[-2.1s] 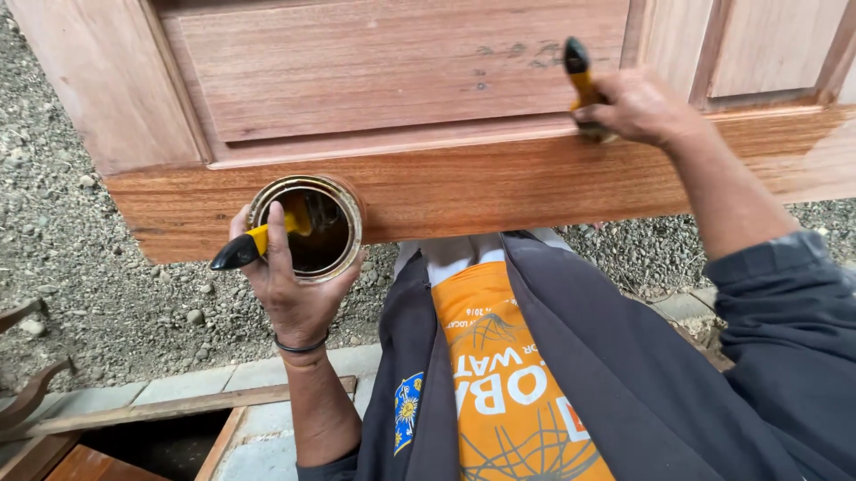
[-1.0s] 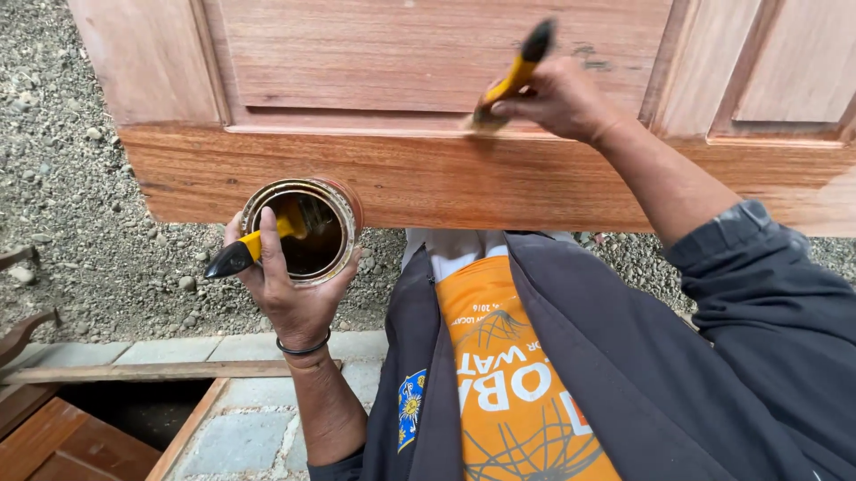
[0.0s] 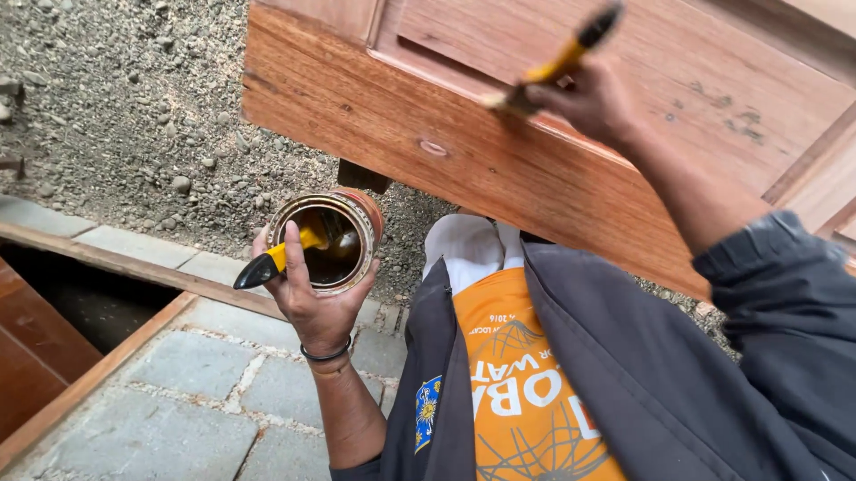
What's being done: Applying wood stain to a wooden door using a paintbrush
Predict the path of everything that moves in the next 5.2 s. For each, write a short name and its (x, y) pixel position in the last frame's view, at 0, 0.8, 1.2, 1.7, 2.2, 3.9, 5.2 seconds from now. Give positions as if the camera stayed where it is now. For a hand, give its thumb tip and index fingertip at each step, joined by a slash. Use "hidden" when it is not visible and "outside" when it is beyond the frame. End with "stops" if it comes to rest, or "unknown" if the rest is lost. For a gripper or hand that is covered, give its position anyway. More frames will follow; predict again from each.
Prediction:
can of wood stain: (328, 240) (294, 270) (291, 271) (290, 264) (291, 262) (286, 259) (288, 268)
yellow-handled paintbrush: (552, 69) (399, 16) (407, 32) (404, 20) (395, 26) hidden outside
yellow-handled paintbrush: (280, 257) (250, 293) (247, 292) (244, 285) (245, 283) (237, 280) (241, 289)
left hand: (375, 259)/(288, 226) (345, 284)/(256, 264) (342, 284)/(255, 263) (343, 279)/(252, 256) (344, 280)/(253, 255) (338, 276)/(243, 250) (340, 284)/(246, 260)
right hand: (530, 93)/(531, 79) outside (403, 19)/(420, 13) outside/(417, 0) (395, 5)/(415, 10) unknown

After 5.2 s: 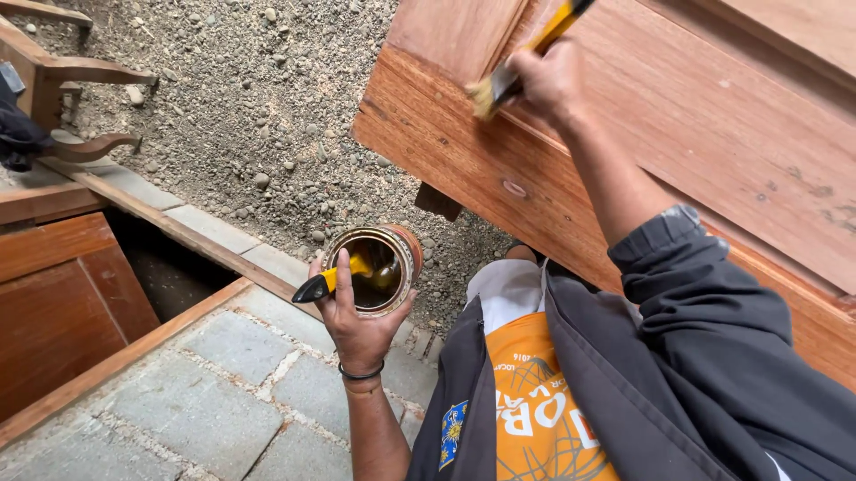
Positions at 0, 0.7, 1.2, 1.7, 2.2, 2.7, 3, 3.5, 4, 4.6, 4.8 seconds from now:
can of wood stain: (373, 269) (368, 274) (370, 272) (370, 266) (386, 255) (409, 246) (433, 246) (492, 246) (552, 254) (572, 267) (586, 273)
yellow-handled paintbrush: (531, 53) (563, 19) (620, 46) (675, 72) (622, 48) (822, 147) (738, 110) outside outside outside outside
yellow-handled paintbrush: (330, 279) (325, 285) (327, 282) (327, 276) (341, 263) (361, 251) (385, 248) (447, 243) (509, 250) (532, 262) (548, 268)
left hand: (413, 292)/(341, 254) (408, 296)/(337, 260) (408, 295)/(338, 258) (409, 290)/(337, 252) (419, 283)/(353, 239) (440, 276)/(378, 226) (459, 276)/(403, 221) (511, 279)/(470, 217) (562, 290)/(535, 226) (579, 301)/(559, 238) (591, 303)/(578, 242)
right hand: (519, 61)/(516, 56) (587, 7)/outside unknown

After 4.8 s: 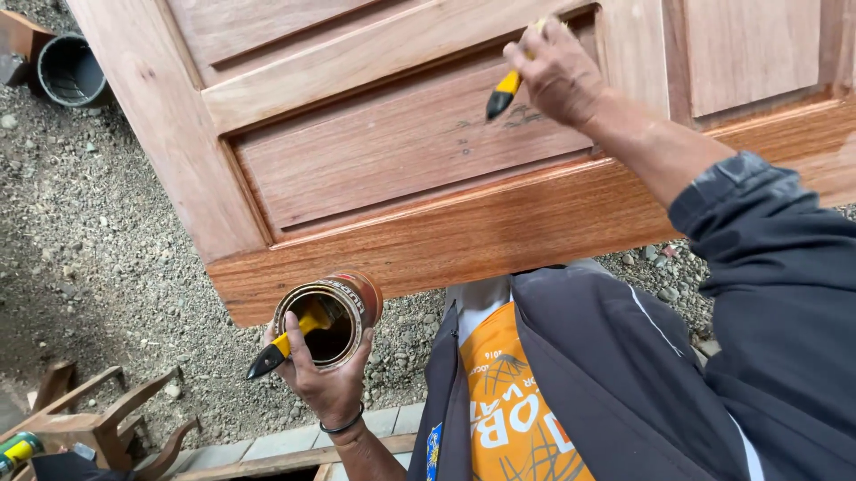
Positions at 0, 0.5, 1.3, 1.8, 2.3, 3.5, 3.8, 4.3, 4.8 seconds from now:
can of wood stain: (326, 321) (332, 318) (340, 319) (341, 320) (353, 304) (367, 290) (367, 283) (349, 309) (345, 311)
yellow-handled paintbrush: (516, 73) (538, 54) (557, 140) (588, 37) (480, 205) (382, 271) (566, 81) (574, 57) (581, 37)
yellow-handled paintbrush: (285, 345) (292, 341) (304, 341) (307, 339) (326, 311) (349, 286) (334, 290) (319, 324) (315, 326)
left hand: (365, 329)/(287, 316) (375, 326)/(296, 313) (385, 325)/(308, 311) (390, 325)/(314, 312) (393, 313)/(326, 295) (410, 298)/(353, 274) (406, 300)/(341, 269) (390, 318)/(324, 300) (383, 322)/(318, 304)
right hand: (516, 53)/(522, 46) (565, 42)/(557, 32) (582, 125)/(582, 135) (598, 77)/(588, 75) (494, 222)/(462, 206) (394, 302)/(361, 293) (543, 118)/(543, 104) unknown

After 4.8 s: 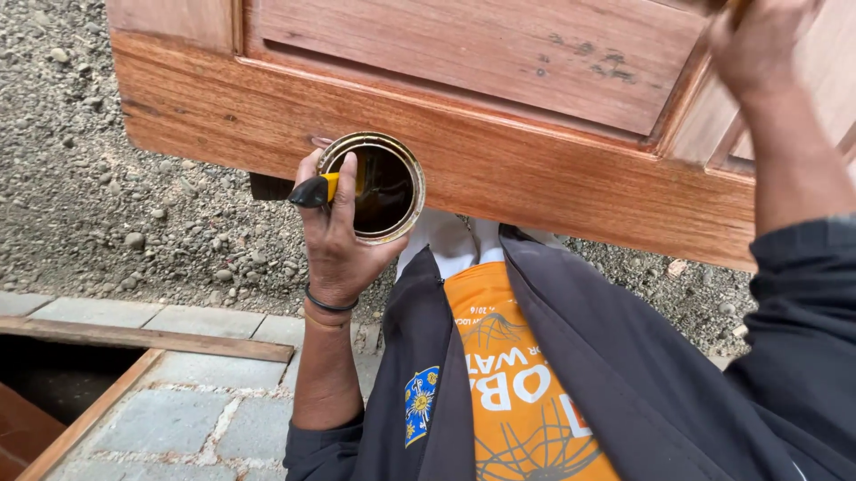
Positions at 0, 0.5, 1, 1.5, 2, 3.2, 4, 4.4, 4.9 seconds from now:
can of wood stain: (370, 187) (355, 199) (361, 194) (357, 197) (368, 195) (365, 195) (253, 210) (225, 184) (209, 199)
yellow-handled paintbrush: (736, 20) (737, 6) (682, 90) (682, 86) hidden (693, 49) outside outside outside
yellow-handled paintbrush: (324, 188) (310, 202) (314, 196) (311, 200) (319, 195) (317, 195) (202, 219) (171, 194) (158, 211)
left hand: (401, 221)/(351, 161) (392, 227)/(336, 172) (395, 223)/(343, 166) (392, 227)/(338, 171) (404, 229)/(352, 167) (407, 228)/(344, 164) (310, 236)/(215, 187) (285, 213)/(187, 160) (270, 222)/(171, 176)

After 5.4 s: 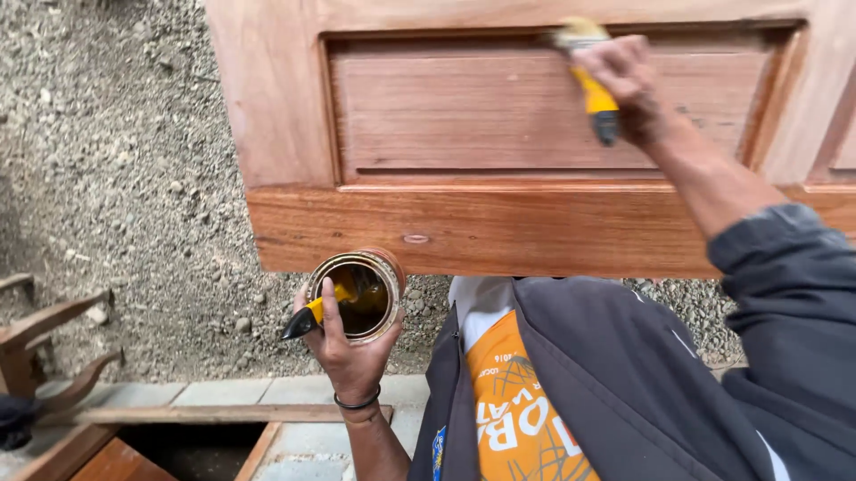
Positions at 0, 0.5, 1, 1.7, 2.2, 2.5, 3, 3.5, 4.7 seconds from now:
can of wood stain: (357, 294) (378, 275) (386, 270) (389, 268) (410, 258) (420, 253) (420, 254) (426, 256) (449, 295)
yellow-handled paintbrush: (591, 83) (792, 44) (587, 36) (610, 21) (797, 29) (807, 51) (800, 130) (822, 89) (803, 125)
yellow-handled paintbrush: (314, 311) (333, 288) (341, 282) (347, 279) (366, 267) (374, 261) (377, 262) (384, 262) (407, 308)
left hand: (397, 311)/(326, 283) (420, 297)/(348, 258) (425, 292)/(357, 252) (432, 291)/(365, 249) (447, 283)/(386, 238) (456, 282)/(395, 232) (456, 279)/(398, 232) (464, 284)/(407, 234) (488, 314)/(427, 281)
right hand: (583, 73)/(578, 55) (797, 53)/(791, 43) (583, 52)/(579, 33) (615, 46)/(608, 36) (782, 42)/(792, 19) (802, 53)/(797, 51) (774, 149)/(777, 149) (798, 98)/(806, 88) (772, 155)/(772, 147)

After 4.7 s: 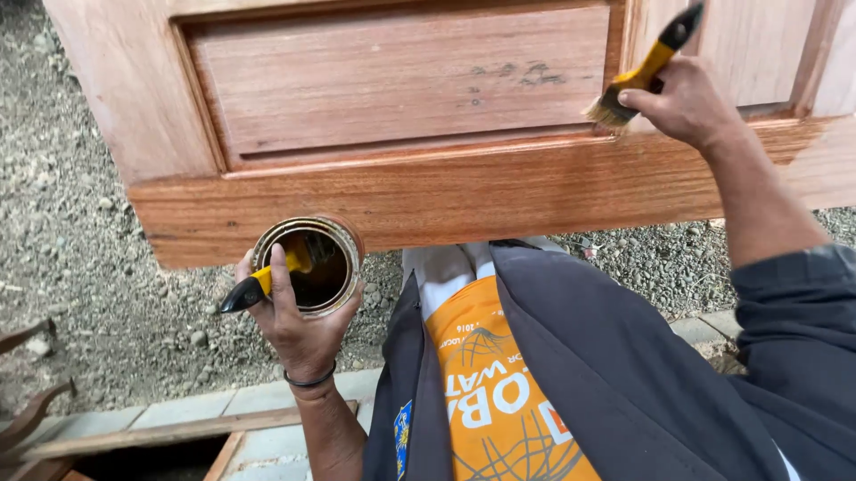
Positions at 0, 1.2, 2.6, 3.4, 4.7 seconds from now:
can of wood stain: (308, 266) (339, 307) (381, 269) (365, 245) (326, 292)
yellow-handled paintbrush: (643, 72) (649, 82) (423, 275) (606, 121) (458, 159)
yellow-handled paintbrush: (261, 282) (298, 329) (363, 262) (325, 251) (281, 311)
left hand: (358, 282)/(276, 252) (388, 314)/(308, 297) (426, 280)/(380, 249) (400, 267)/(340, 229) (371, 306)/(294, 282)
right hand: (621, 103)/(624, 97) (630, 98)/(631, 93) (429, 275)/(425, 283) (585, 141)/(580, 119) (459, 164)/(450, 150)

